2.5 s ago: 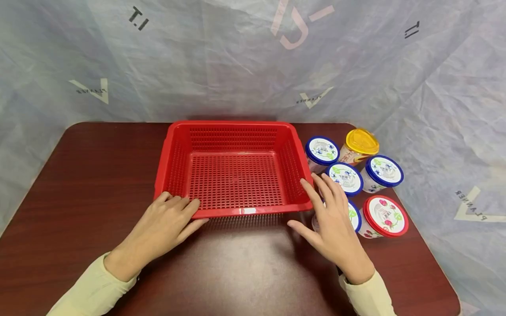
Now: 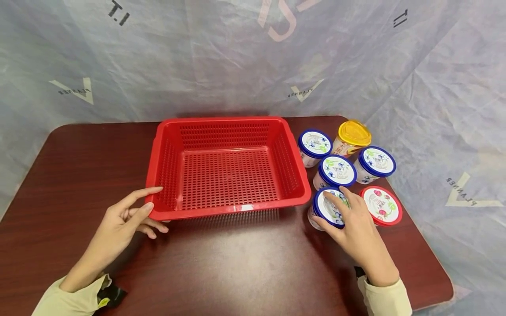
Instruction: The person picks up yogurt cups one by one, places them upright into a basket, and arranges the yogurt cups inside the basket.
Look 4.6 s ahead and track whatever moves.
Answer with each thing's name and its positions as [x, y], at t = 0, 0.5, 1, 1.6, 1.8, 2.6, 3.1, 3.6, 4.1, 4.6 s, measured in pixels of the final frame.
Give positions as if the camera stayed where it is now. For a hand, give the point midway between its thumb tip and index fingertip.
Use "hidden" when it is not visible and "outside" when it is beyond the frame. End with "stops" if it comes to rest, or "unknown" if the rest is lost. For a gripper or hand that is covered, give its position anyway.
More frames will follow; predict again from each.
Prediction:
blue-lidded yogurt cup: [330, 210] [330, 210] [339, 205] [345, 199] [348, 195] [357, 180] [355, 169] [344, 159] [331, 157] [317, 156]
right hand: [321, 209] [324, 209] [330, 205] [336, 194] [337, 191] [337, 176] [332, 167] [327, 160] [315, 160] [302, 159]

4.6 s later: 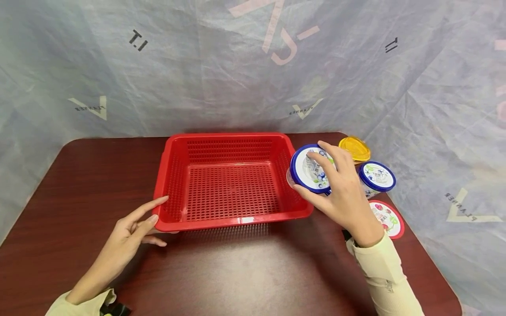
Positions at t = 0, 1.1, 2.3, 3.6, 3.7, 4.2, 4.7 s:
blue-lidded yogurt cup: [311, 169] [296, 158] [279, 156] [270, 156] [270, 157] [266, 158] [265, 159]
right hand: [303, 171] [288, 159] [274, 160] [266, 161] [266, 162] stops

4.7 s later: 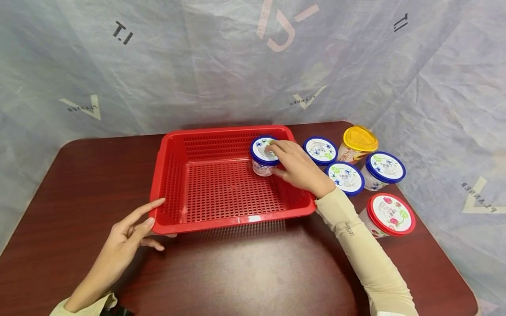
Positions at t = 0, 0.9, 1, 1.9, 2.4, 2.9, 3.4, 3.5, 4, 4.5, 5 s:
red-lidded strawberry yogurt cup: [388, 216] [388, 216] [388, 216] [388, 216] [388, 216] [388, 216] [388, 216] [388, 216] [373, 221] [371, 218] [385, 220]
right hand: [269, 161] [268, 155] [267, 153] [328, 158] [357, 194] [367, 198] [372, 201] [372, 202] [371, 202] [373, 202] [385, 203]

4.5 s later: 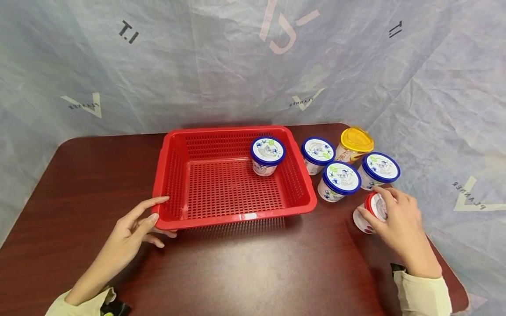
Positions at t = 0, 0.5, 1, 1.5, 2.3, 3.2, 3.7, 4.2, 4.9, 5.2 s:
red-lidded strawberry yogurt cup: [373, 212] [387, 212] [386, 211] [386, 210] [378, 206] [377, 203] [368, 195] hidden hidden hidden
right hand: [369, 200] [381, 201] [381, 202] [381, 202] [376, 201] [368, 196] [364, 192] [359, 190] [348, 183] [343, 182]

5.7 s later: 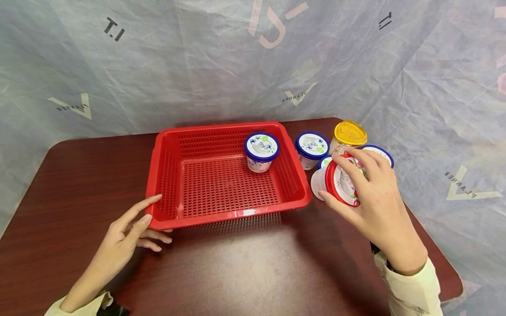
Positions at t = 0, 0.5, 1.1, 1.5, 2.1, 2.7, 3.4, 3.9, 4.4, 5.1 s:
red-lidded strawberry yogurt cup: [338, 182] [329, 183] [315, 182] [307, 177] [295, 175] [287, 173] [280, 174] [278, 175] [275, 176] [272, 177]
right hand: [329, 173] [320, 177] [304, 178] [295, 175] [281, 174] [272, 174] [267, 176] [266, 176] [262, 176] [260, 172]

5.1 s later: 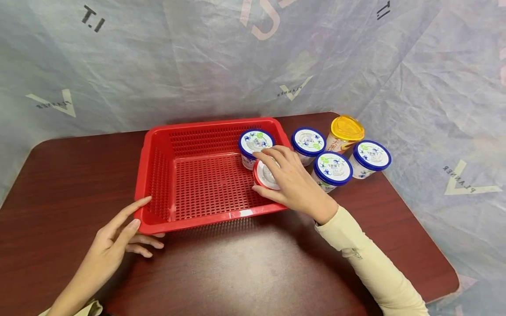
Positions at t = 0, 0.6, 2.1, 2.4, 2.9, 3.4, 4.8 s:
right hand: [255, 171] [252, 181] [253, 183] [259, 179] [290, 156] [319, 168] [324, 175]

